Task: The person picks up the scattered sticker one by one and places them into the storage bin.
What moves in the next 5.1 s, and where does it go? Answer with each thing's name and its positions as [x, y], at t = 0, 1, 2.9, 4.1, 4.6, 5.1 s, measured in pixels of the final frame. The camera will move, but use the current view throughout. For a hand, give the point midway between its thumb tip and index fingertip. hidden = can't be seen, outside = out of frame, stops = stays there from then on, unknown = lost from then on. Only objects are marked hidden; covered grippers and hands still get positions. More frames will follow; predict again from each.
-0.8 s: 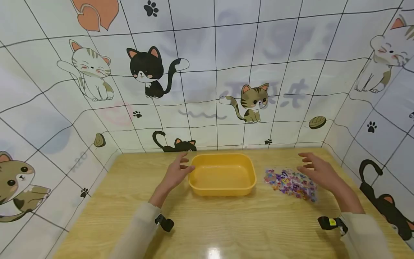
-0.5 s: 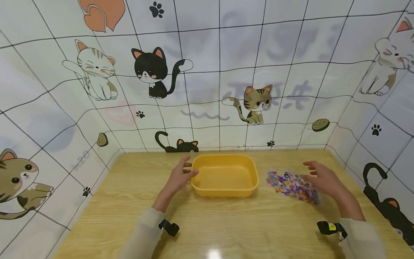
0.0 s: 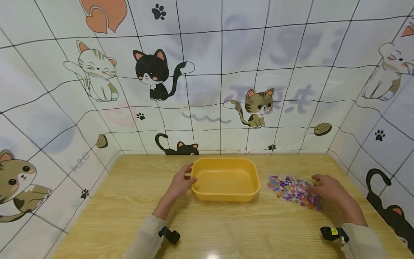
clear sticker sheet with small purple and multicolored stickers: [298, 189] [299, 187] [296, 188] [297, 172] [293, 163] [281, 163]
right hand: [313, 182] [317, 189] [311, 192] [314, 170] [313, 161] [300, 159]

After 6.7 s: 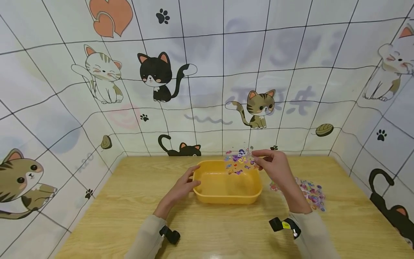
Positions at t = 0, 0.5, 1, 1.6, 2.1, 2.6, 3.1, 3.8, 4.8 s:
clear sticker sheet with small purple and multicolored stickers: [241, 161] [235, 167] [229, 177] [228, 182] [226, 185] stops
right hand: [256, 157] [247, 161] [238, 168] [242, 178] [240, 178] [243, 184] [243, 182] [260, 173] [313, 177]

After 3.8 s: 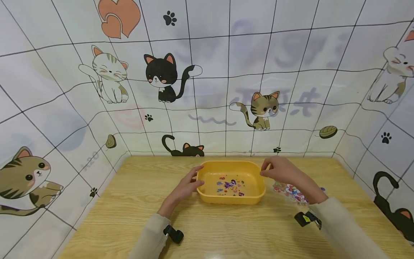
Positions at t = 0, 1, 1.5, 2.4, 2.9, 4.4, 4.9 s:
clear sticker sheet with pink and blue stickers: [312, 194] [312, 194] [312, 194] [312, 194] [313, 194] [315, 174] [310, 171]
right hand: [264, 174] [316, 179] [323, 191] [326, 193] [326, 197] [331, 172] [326, 168]

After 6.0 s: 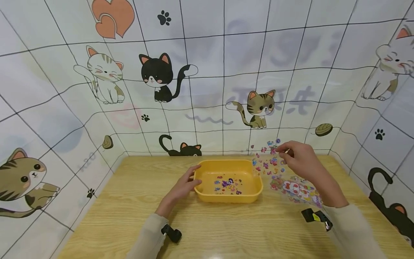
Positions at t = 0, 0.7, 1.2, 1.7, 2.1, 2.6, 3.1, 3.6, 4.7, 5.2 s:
clear sticker sheet with pink and blue stickers: [268, 159] [237, 167] [227, 173] [227, 180] [228, 183] stops
right hand: [281, 153] [246, 160] [234, 165] [237, 171] [239, 173] [236, 176] [239, 179] [243, 173] [290, 171] [300, 178]

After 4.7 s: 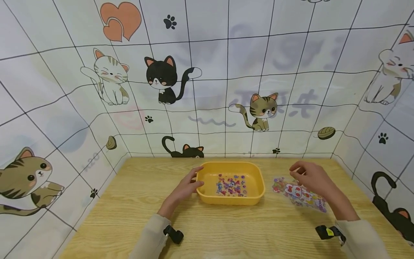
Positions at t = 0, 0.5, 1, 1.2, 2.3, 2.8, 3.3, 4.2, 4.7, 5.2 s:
clear sticker sheet with a white bunny: [295, 191] [295, 191] [295, 191] [295, 191] [295, 191] [296, 189] [295, 190] [300, 187] [300, 177] [297, 166]
right hand: [292, 173] [303, 181] [317, 187] [319, 190] [318, 195] [318, 194] [319, 193] [327, 182] [328, 171] [332, 162]

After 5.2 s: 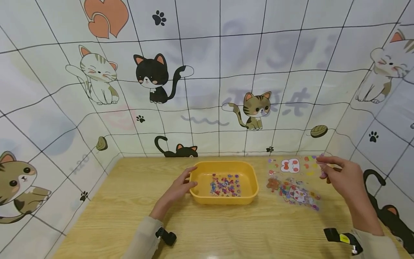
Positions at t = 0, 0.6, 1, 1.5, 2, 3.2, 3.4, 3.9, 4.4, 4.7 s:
clear sticker sheet with a white bunny: [290, 165] [286, 162] [282, 162] [264, 161] [245, 165] [219, 178] [220, 179] [219, 181] stops
right hand: [324, 161] [318, 159] [315, 159] [295, 156] [270, 157] [233, 165] [236, 168] [239, 174] [241, 174] [244, 177]

